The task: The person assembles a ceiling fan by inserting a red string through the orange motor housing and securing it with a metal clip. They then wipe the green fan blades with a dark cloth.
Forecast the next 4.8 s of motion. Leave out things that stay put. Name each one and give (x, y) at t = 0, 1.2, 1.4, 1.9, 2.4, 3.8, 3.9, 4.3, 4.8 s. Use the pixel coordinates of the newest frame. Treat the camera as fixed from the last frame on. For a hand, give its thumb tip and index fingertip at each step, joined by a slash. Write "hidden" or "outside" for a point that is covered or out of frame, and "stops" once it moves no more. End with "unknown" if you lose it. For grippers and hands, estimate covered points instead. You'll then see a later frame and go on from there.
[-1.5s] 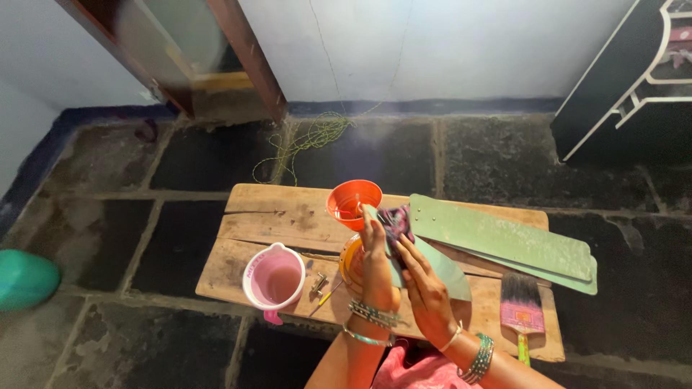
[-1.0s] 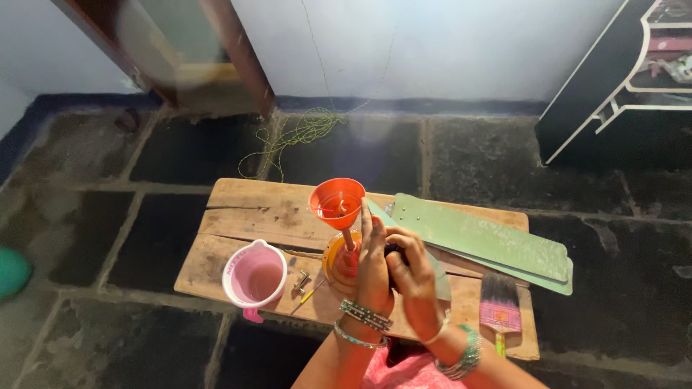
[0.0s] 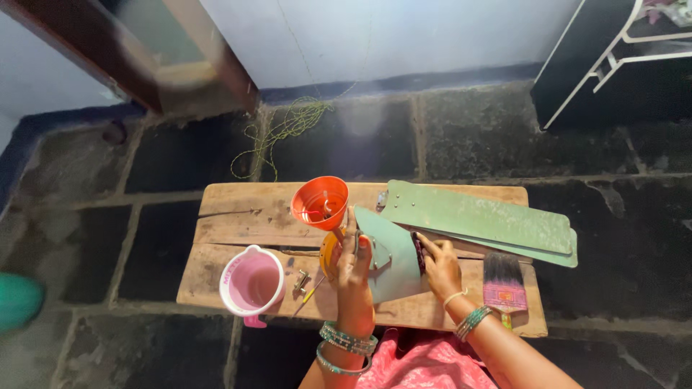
green fan blade: (391, 255) (385, 257) (382, 259) (379, 262) (379, 261) (408, 238) (409, 237) (411, 232) (424, 225)
dark maroon cloth: (419, 253) (425, 267) (421, 274) (413, 273) (418, 271) (430, 245) (425, 246) (441, 255) (442, 251)
left hand: (363, 236)/(358, 211) (339, 239)/(336, 216) (335, 240)/(332, 216) (328, 240)/(320, 217) (337, 240)/(325, 216) (382, 237)/(359, 209) (384, 234)/(358, 207) (382, 233)/(357, 207) (400, 242)/(369, 214)
right hand: (425, 249)/(416, 229) (421, 271)/(422, 254) (415, 275)/(416, 257) (405, 275)/(402, 257) (415, 273)/(413, 256) (428, 247)/(424, 232) (426, 252)/(420, 236) (436, 256)/(433, 244) (438, 250)/(434, 236)

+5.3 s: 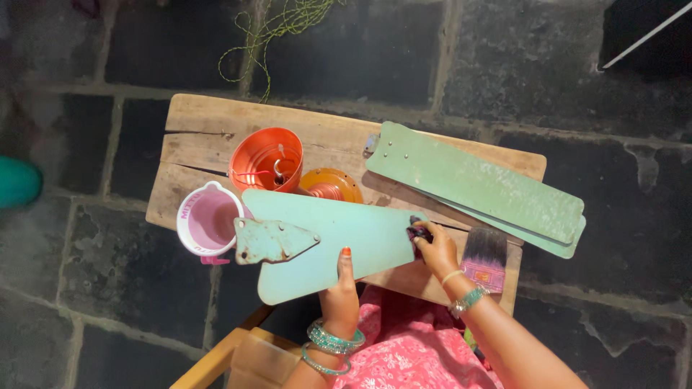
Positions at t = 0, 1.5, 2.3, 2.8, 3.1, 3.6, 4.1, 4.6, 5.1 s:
green fan blade: (335, 243) (358, 233) (355, 247) (371, 260) (308, 269) (94, 269) (88, 216) (165, 175) (170, 184)
dark maroon cloth: (418, 236) (434, 239) (460, 269) (470, 276) (399, 293) (155, 296) (149, 219) (160, 200) (155, 212)
left hand: (347, 255)/(347, 248) (357, 274)/(349, 268) (367, 258)/(360, 248) (337, 318)/(333, 299) (159, 325)/(201, 286) (108, 370)/(118, 359) (114, 267)/(123, 257) (184, 234)/(186, 235) (170, 245)/(173, 245)
right hand: (414, 241)/(415, 225) (436, 248)/(436, 233) (461, 246)/(449, 249) (449, 264)/(451, 237) (383, 265)/(384, 255) (151, 281)/(121, 276) (139, 205)/(139, 203) (154, 184)/(156, 184) (151, 196)/(153, 196)

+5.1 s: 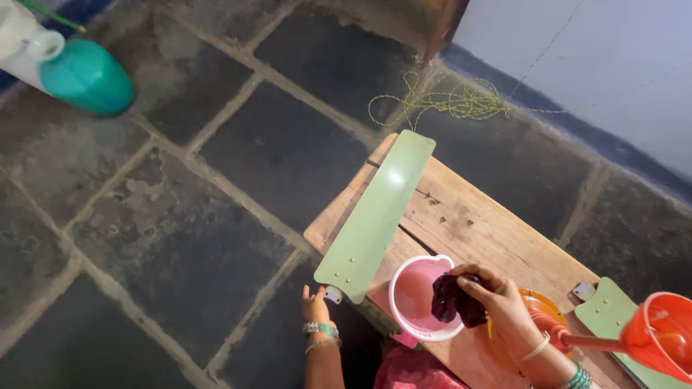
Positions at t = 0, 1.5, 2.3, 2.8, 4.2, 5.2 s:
dark maroon cloth: (456, 299) outside outside outside outside (470, 347)
left hand: (322, 286)/(312, 282) outside outside outside outside (464, 361)/(456, 337)
right hand: (463, 280)/(454, 276) outside outside outside outside (495, 349)/(478, 331)

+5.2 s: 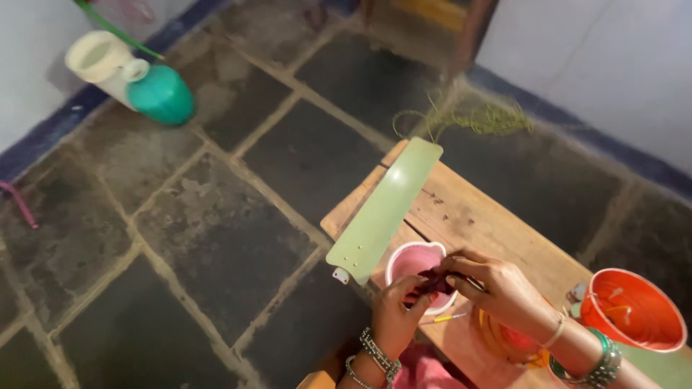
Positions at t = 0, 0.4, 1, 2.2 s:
dark maroon cloth: (435, 283) (421, 242) (411, 264) (421, 268)
left hand: (431, 296)/(428, 278) (420, 249)/(415, 237) (402, 258)/(403, 253) (413, 263)/(422, 275)
right hand: (451, 281)/(441, 270) (432, 252)/(422, 230) (414, 261)/(415, 261) (438, 272)/(434, 273)

